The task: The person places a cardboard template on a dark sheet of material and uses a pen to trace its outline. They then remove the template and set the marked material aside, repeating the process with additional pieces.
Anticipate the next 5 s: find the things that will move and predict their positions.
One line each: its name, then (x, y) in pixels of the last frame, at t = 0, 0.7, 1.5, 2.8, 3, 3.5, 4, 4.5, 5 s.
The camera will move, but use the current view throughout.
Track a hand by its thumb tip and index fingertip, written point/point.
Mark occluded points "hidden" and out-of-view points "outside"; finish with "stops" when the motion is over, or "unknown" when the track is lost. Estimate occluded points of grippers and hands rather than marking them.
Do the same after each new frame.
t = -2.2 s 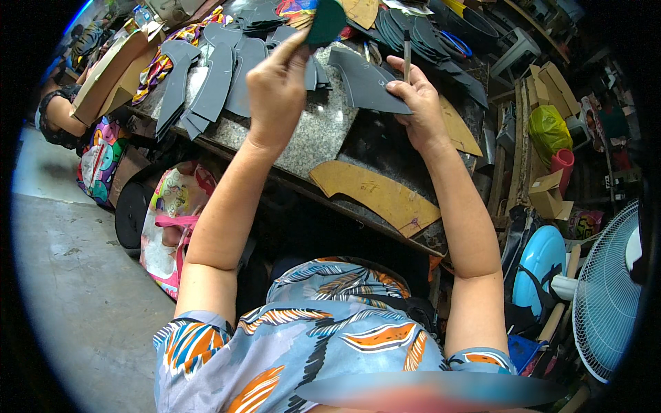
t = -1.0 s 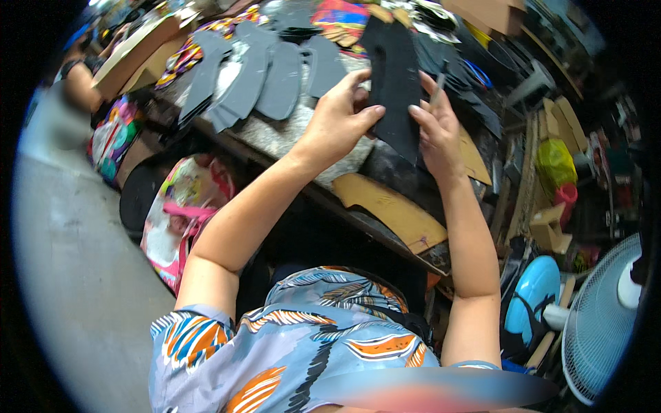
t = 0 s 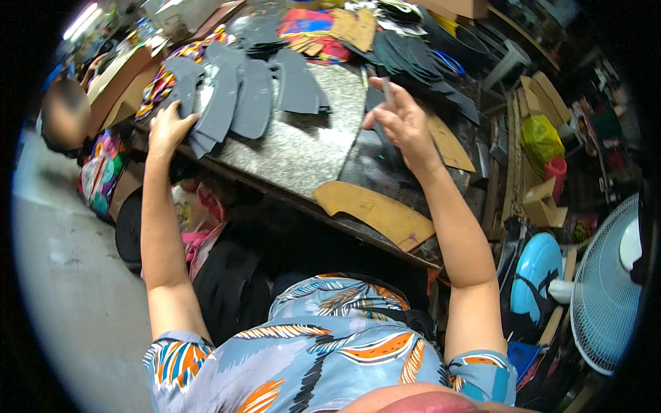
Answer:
pen with clear barrel: (389, 95) (430, 70) (422, 52) (373, 85) (403, 65) (407, 73) (409, 68) (425, 70) (425, 70)
bunch of dark curved pieces: (390, 54) (390, 54) (397, 52) (361, 58) (358, 76) (368, 78) (368, 78) (375, 77) (375, 77)
left hand: (196, 116)/(175, 101) (377, 126)/(376, 119) (379, 132)/(373, 132) (369, 51)/(371, 53) (353, 68)/(358, 70) (364, 72)/(371, 77) (349, 69)/(363, 71) (347, 71)/(363, 72) (356, 74)/(364, 75)
right hand: (374, 109)/(372, 79) (414, 85)/(408, 75) (406, 64)/(420, 63) (369, 95)/(375, 71) (396, 80)/(384, 73) (383, 86)/(393, 74) (388, 83)/(392, 76) (403, 77)/(406, 71) (402, 75)/(406, 72)

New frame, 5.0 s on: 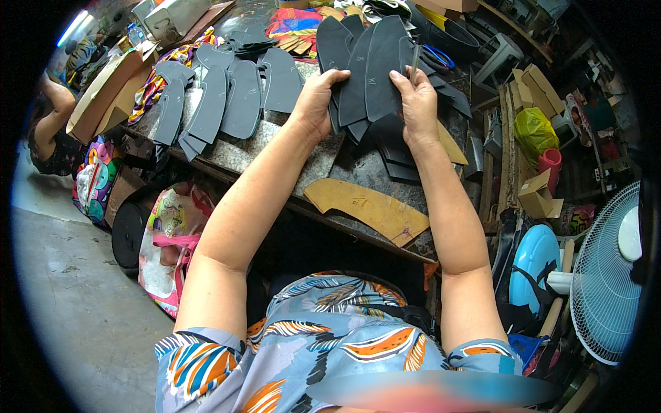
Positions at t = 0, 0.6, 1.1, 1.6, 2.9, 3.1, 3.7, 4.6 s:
pen with clear barrel: (414, 64) (411, 65) (403, 64) (401, 65) (408, 63) (383, 68) (393, 68) (409, 65)
left hand: (345, 71)/(353, 72) (336, 67)/(353, 67) (342, 62)/(357, 64) (338, 64)/(347, 62) (354, 73)/(354, 68) (368, 80)/(366, 73) (360, 68)/(351, 59) (364, 74)/(367, 71)
right hand: (391, 71)/(395, 67) (387, 73)/(389, 70) (379, 78)/(383, 72) (376, 79)/(379, 74) (387, 74)/(386, 67) (374, 80)/(375, 68) (372, 83)/(368, 71) (389, 74)/(391, 65)

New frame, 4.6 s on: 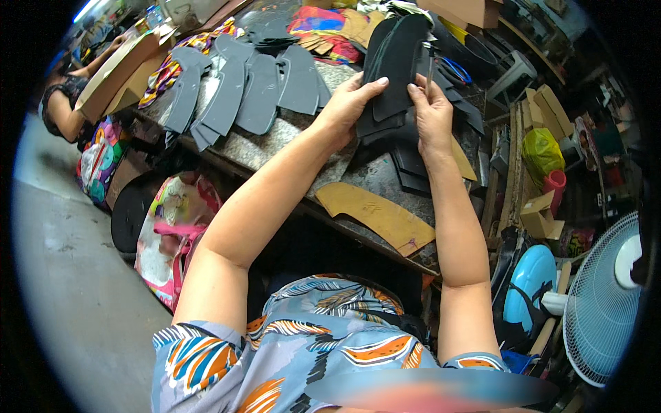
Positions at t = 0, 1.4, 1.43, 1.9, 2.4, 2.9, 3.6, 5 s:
pen with clear barrel: (429, 76) (433, 80) (435, 80) (433, 76) (447, 80) (444, 80) (402, 78) (439, 73)
bunch of dark curved pieces: (393, 72) (385, 74) (385, 74) (390, 71) (393, 72) (390, 73) (385, 78) (406, 83)
left hand: (384, 82)/(388, 79) (361, 68)/(372, 68) (362, 70)/(372, 67) (371, 75)/(369, 66) (365, 72)/(363, 60) (364, 72)/(365, 62) (392, 87)/(384, 70) (270, 132)/(269, 97)
right hand: (408, 83)/(411, 75) (403, 86)/(412, 73) (404, 85)/(413, 73) (408, 84)/(412, 79) (419, 83)/(423, 74) (416, 85)/(419, 73) (395, 88)/(394, 74) (418, 79)/(416, 72)

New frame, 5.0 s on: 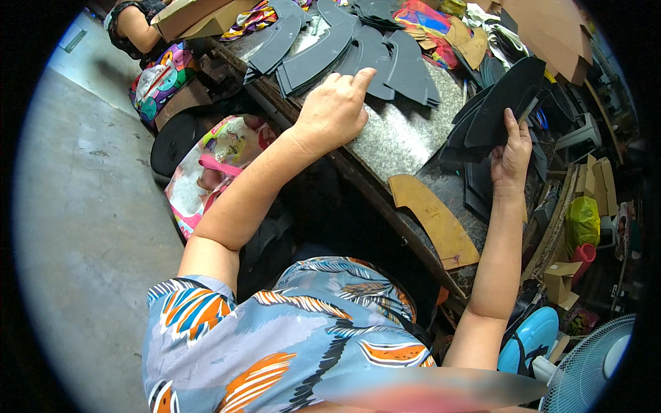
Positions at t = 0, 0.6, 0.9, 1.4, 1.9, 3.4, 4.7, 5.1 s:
pen with clear barrel: (528, 110) (528, 110) (529, 111) (529, 111) (529, 112) (479, 100) hidden (501, 118)
bunch of dark curved pieces: (496, 108) (495, 108) (496, 109) (497, 108) (497, 110) (441, 92) (310, 58) (310, 58)
stack of gray green-backed pieces: (322, 50) (328, 49) (319, 47) (320, 46) (315, 46) (286, 80) stops
curved dark gray piece with traced outline: hidden hidden hidden hidden hidden (427, 91) (387, 63) (371, 69)
left hand: (357, 104)/(368, 71) (320, 74)/(319, 46) (313, 63)/(309, 45) (313, 63)/(307, 44) (311, 61)/(304, 40) (410, 109)/(413, 83) (404, 80)/(412, 87) (371, 82)/(377, 74)
right hand: (508, 109)/(507, 102) (508, 110)/(505, 105) (509, 109)/(506, 103) (509, 110)/(506, 102) (509, 110)/(507, 102) (463, 109)/(456, 101) (441, 115)/(442, 102) (479, 111)/(455, 106)

